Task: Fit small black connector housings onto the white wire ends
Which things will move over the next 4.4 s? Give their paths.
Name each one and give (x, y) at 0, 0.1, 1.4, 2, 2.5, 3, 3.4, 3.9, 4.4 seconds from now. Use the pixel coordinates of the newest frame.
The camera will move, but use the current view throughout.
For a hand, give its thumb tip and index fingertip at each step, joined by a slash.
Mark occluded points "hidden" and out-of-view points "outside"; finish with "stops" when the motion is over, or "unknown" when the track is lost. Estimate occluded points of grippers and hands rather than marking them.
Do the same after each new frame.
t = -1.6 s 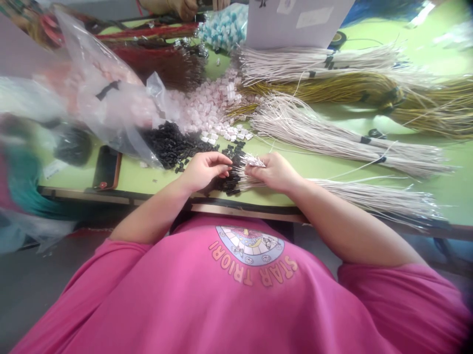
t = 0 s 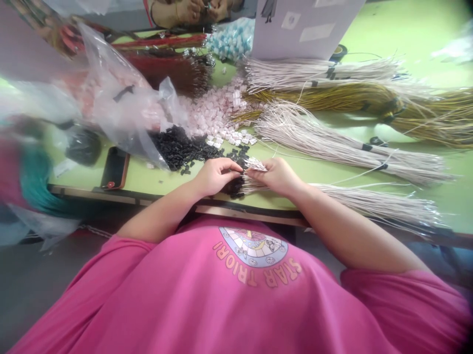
left hand: (240, 175)/(242, 173) (223, 170)/(229, 167) (247, 171)/(248, 166) (248, 172)/(249, 168) (249, 174)/(249, 170) (210, 162)/(215, 158) (207, 163)/(213, 159) (246, 167)/(246, 163) (244, 169)/(246, 163)
right hand: (248, 173)/(254, 179) (250, 171)/(253, 175) (260, 173)/(259, 173) (258, 172)/(261, 177) (258, 173)/(259, 177) (259, 170)/(256, 170) stops

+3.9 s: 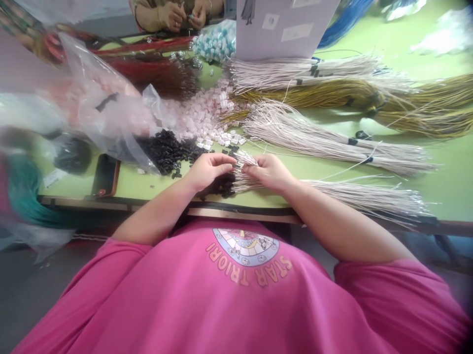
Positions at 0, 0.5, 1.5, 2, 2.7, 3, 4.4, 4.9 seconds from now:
left hand: (234, 168)/(235, 164) (233, 170)/(235, 164) (234, 171)/(235, 166) (235, 173)/(237, 169) (236, 173)/(238, 169) (238, 173)/(238, 168) (227, 173)/(231, 168) (191, 166)/(194, 165)

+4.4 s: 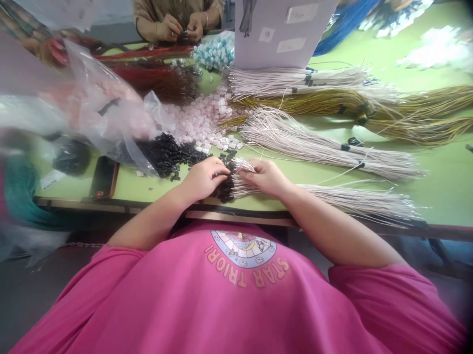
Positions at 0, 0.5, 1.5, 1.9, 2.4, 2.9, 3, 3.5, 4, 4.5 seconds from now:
left hand: (225, 175)/(229, 171) (190, 169)/(192, 168) (230, 168)/(231, 168) (235, 175)/(236, 174) (191, 165)/(192, 160) (219, 173)/(221, 172) (228, 170)/(229, 170) (230, 170)/(233, 166) (235, 176)/(238, 172) (190, 164)/(192, 162)

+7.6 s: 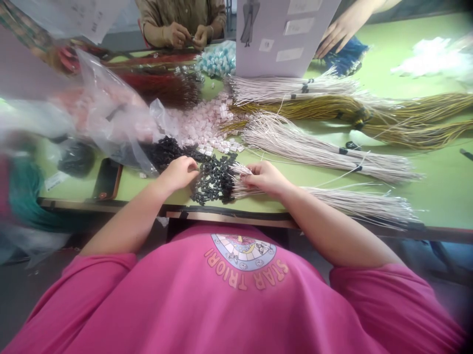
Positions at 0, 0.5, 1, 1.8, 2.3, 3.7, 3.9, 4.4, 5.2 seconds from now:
left hand: (198, 172)/(197, 170) (196, 164)/(197, 164) (232, 176)/(234, 170) (236, 175)/(234, 171) (224, 173)/(226, 170) (234, 174)/(234, 169) (233, 173)/(234, 166) (236, 176)/(235, 171) (237, 177)/(238, 174)

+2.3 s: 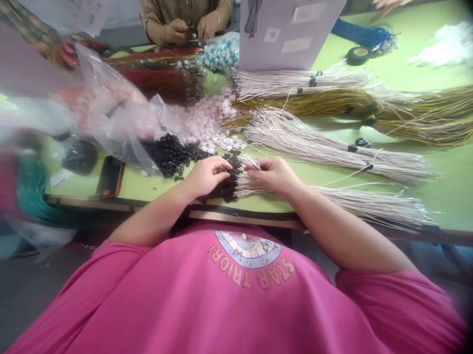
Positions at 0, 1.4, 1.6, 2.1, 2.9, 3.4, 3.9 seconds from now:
left hand: (226, 171)/(228, 168) (236, 172)/(236, 167) (235, 171)/(236, 164) (238, 174)/(237, 169) (240, 176)/(240, 172) (201, 163)/(203, 161) (203, 163)/(205, 162)

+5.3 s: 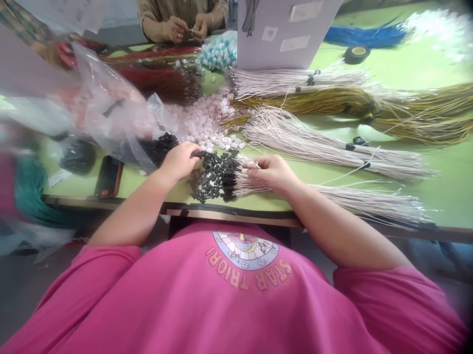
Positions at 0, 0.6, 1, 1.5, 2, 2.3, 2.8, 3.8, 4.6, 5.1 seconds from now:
left hand: (201, 158)/(204, 153) (228, 167)/(230, 164) (236, 163)/(237, 166) (236, 169)/(237, 166) (230, 171)/(234, 167) (189, 165)/(191, 163) (223, 168)/(222, 162) (238, 172)/(237, 169) (193, 161)/(191, 157) (210, 163)/(213, 160)

